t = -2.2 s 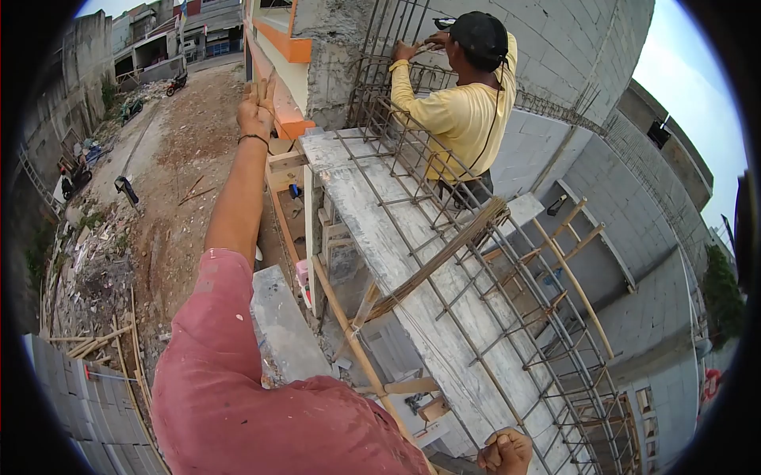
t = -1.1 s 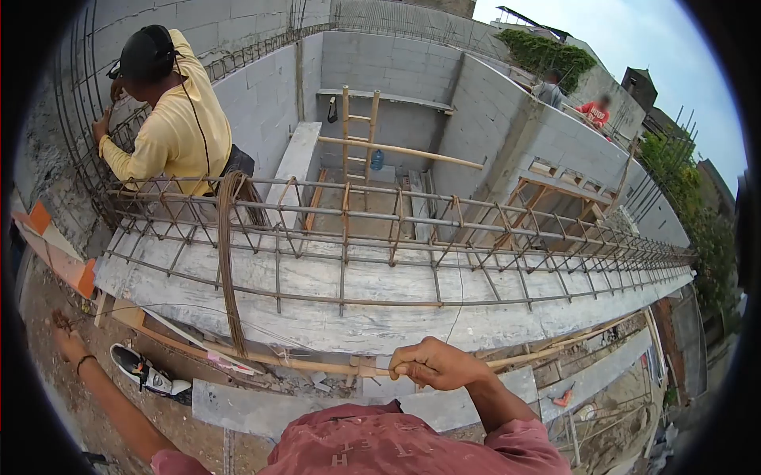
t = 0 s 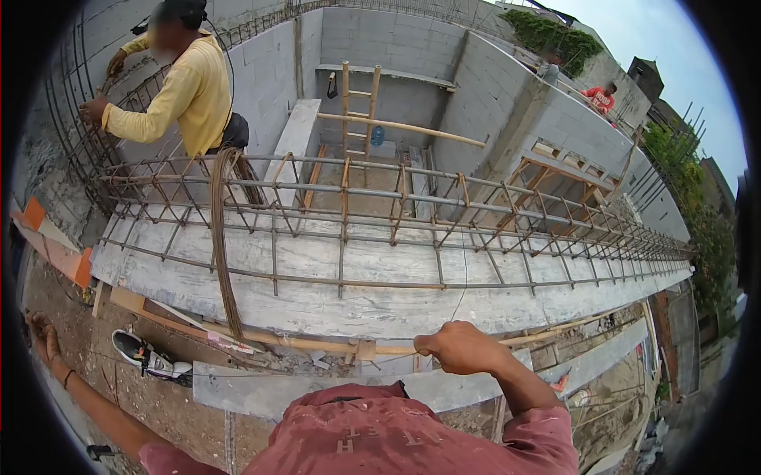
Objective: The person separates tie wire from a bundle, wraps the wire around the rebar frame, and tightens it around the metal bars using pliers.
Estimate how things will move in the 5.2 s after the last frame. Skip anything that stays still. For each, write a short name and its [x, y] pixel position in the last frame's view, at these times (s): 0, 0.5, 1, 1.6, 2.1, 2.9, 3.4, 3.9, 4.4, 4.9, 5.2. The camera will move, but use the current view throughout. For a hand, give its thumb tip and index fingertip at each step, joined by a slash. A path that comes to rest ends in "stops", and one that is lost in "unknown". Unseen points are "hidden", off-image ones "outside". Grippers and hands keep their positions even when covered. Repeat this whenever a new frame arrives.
thin dark tie wire: [226, 348] [269, 347] [309, 370] [319, 346] [244, 325] [315, 300] [349, 303] [382, 333] [402, 342] [479, 324] [495, 313]
right hand: [438, 349]/[431, 351] [446, 289]/[445, 314] [427, 335]/[426, 336] [353, 279]/[331, 298] [292, 379]/[283, 382] [391, 366]/[370, 372] [407, 374]/[388, 382] [448, 389]/[434, 383] [447, 391]/[442, 385] [471, 359]/[457, 361] [488, 348]/[484, 340]

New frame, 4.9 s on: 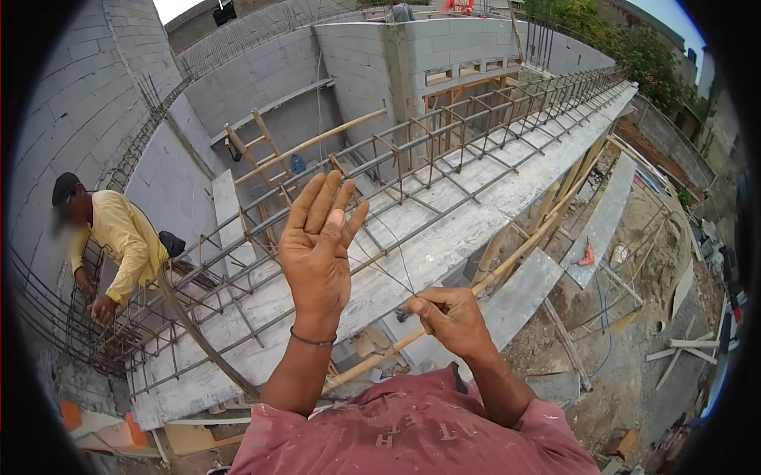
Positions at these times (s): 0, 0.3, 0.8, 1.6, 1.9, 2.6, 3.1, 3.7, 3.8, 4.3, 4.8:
thin dark tie wire: [383, 268] [380, 250] [382, 244] [341, 221] [312, 240] [294, 268] [277, 298] [281, 274] [277, 285] [279, 231] [306, 217]
left hand: [337, 211]/[321, 176] [327, 201]/[282, 165] [346, 201]/[313, 171] [249, 150]/[259, 132] [229, 146]/[240, 127] [209, 138]/[233, 124] [179, 144]/[210, 116] [171, 145]/[191, 139] [166, 149]/[189, 145] [150, 165]/[162, 160] [149, 172]/[160, 161]
right hand: [413, 302]/[408, 310] [414, 283]/[412, 278] [413, 275]/[414, 265] [441, 290]/[434, 299] [408, 315]/[405, 318] [407, 363]/[400, 369] [403, 382]/[400, 387] [420, 365]/[418, 368] [444, 395]/[427, 390] [524, 342]/[518, 352] [526, 301]/[520, 307]

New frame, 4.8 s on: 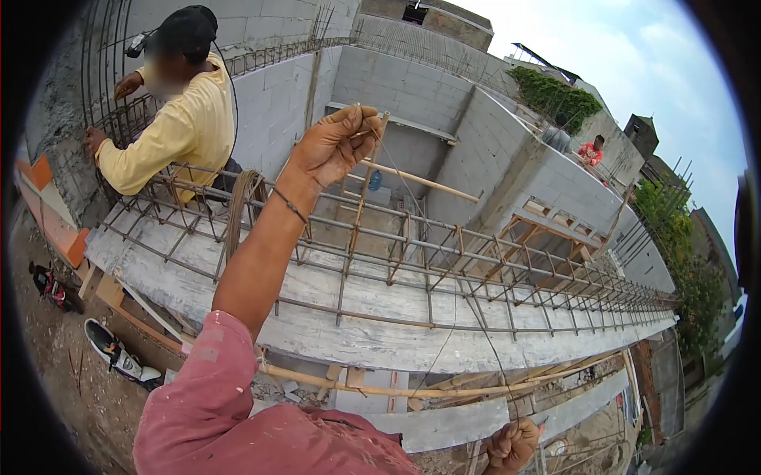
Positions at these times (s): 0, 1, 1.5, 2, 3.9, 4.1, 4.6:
thin dark tie wire: [458, 279] [378, 298] [313, 285] [245, 268] [191, 350] [253, 396] [402, 350]
left hand: [357, 113]/[375, 116] [349, 102]/[361, 102] unknown
right hand: [515, 430]/[509, 432] [424, 446]/[417, 444] unknown

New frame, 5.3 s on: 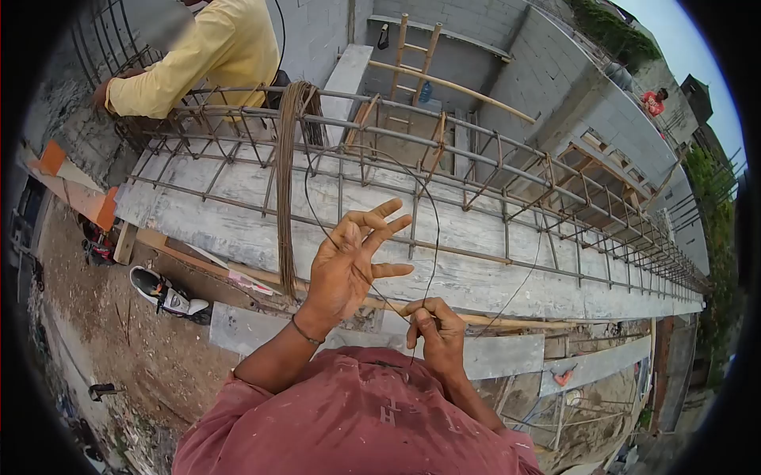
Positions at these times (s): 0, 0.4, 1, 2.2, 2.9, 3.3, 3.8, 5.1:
thin dark tie wire: [380, 160] [256, 213] [320, 326] [443, 227] [452, 279] [436, 288] [475, 315] [614, 346]
left hand: [350, 227]/[380, 226] [320, 290]/[346, 285] [323, 266]/[327, 204] [420, 294]/[454, 271] [427, 310]/[400, 323] [426, 302]/[412, 304] [441, 343]/[434, 332] [577, 374]/[576, 375]
right hand: [419, 310]/[409, 314] [436, 282]/[443, 269] [574, 303]/[566, 292] [521, 266]/[493, 239] [625, 324]/[631, 218] [462, 318]/[556, 224] [554, 271]/[572, 264] [618, 374]/[611, 368]

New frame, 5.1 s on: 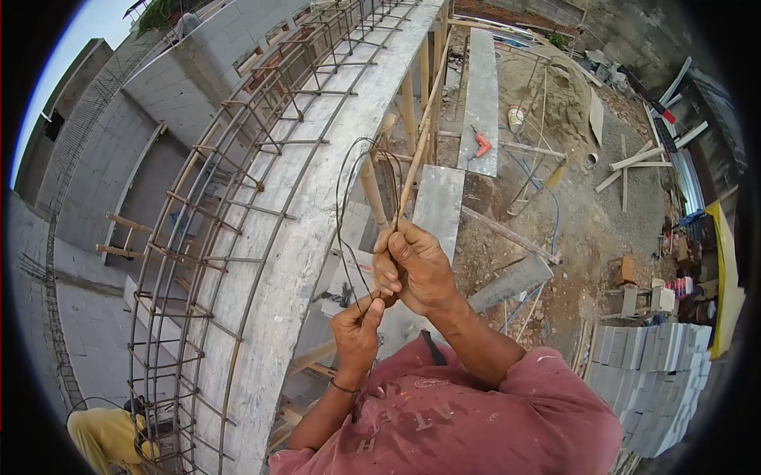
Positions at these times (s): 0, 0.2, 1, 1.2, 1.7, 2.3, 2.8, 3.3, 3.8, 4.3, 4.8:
thin dark tie wire: [351, 226] [444, 161] [502, 82] [492, 84] [479, 66] [476, 48] [466, 25] [464, 10] [477, 9] outside outside
left hand: [379, 300]/[388, 290] [419, 250]/[423, 239] [501, 60]/[472, 16] [485, 72]/[485, 64] [461, 53]/[465, 56] [445, 28]/[449, 37] [437, 13]/[444, 20] outside/[442, 5] outside/[468, 2] outside outside
right hand: [400, 235]/[382, 250] [465, 180]/[445, 191] [516, 92]/[517, 98] [502, 94]/[504, 100] [499, 79]/[500, 83] [510, 67]/[510, 66] [499, 37]/[499, 36] [496, 23]/[492, 20] [493, 20]/[492, 20] outside outside

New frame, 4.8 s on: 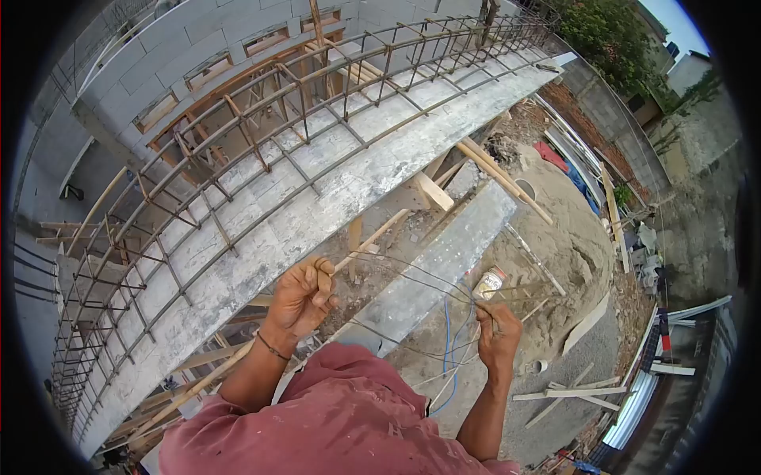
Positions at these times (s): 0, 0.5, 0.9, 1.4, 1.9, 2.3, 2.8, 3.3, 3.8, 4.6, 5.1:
thin dark tie wire: [404, 275] [430, 177] [412, 114] [468, 57] [503, 22] [463, 28] outside [413, 58] [522, 85] [485, 82] [435, 61]
left hand: [305, 279]/[327, 274] [333, 192]/[350, 191] [332, 154]/[347, 142] [473, 110]/[440, 87] [594, 23]/outside outside outside [374, 13]/[353, 11] [386, 28]/[361, 17] [487, 34]/[437, 21] outside/[432, 1]
right hand: [482, 313]/[480, 308] [497, 197]/[495, 193] [467, 119]/[463, 110] [486, 50]/[486, 43] outside [471, 57]/[449, 39] [508, 17]/[502, 3] [432, 59]/[428, 65] [538, 74]/[533, 66] [533, 98]/[526, 98] [452, 70]/[447, 71]

